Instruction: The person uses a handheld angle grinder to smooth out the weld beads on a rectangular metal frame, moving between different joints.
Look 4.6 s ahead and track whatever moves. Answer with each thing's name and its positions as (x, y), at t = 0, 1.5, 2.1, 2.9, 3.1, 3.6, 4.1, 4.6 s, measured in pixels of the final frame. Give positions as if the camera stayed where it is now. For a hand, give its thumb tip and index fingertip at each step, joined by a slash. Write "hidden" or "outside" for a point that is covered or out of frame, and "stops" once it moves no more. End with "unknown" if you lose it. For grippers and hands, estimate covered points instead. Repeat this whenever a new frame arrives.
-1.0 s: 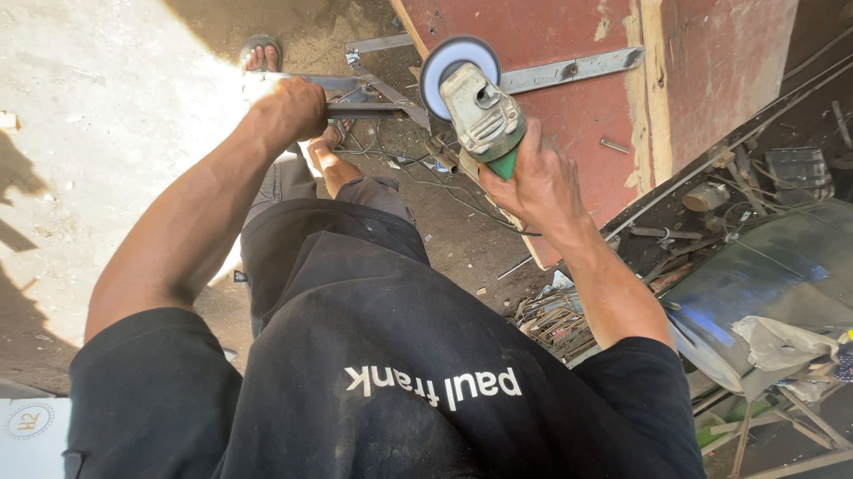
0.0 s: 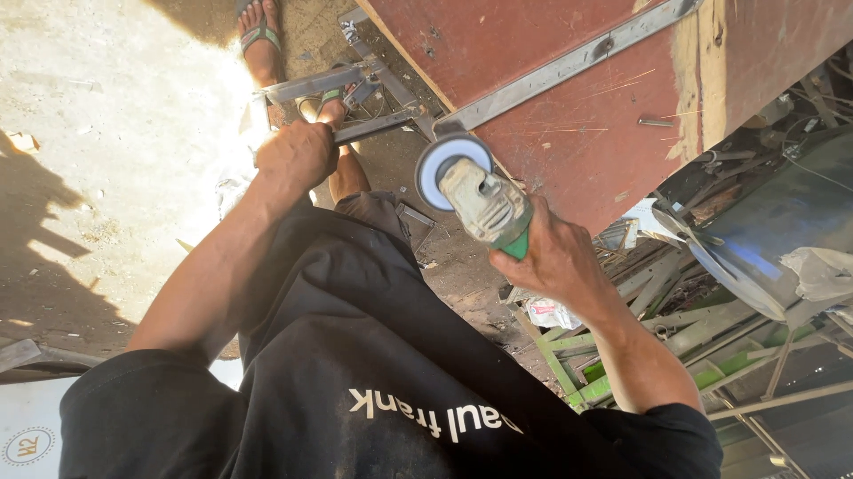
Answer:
green and grey angle grinder: (480, 200) (488, 193) (490, 194) (483, 185) (484, 175) (482, 202) (498, 199) (499, 192)
right hand: (491, 251)/(517, 210) (507, 240)/(532, 200) (508, 241)/(530, 200) (503, 237)/(525, 189) (504, 227)/(527, 180) (502, 249)/(526, 202) (509, 244)/(533, 204) (513, 239)/(537, 197)

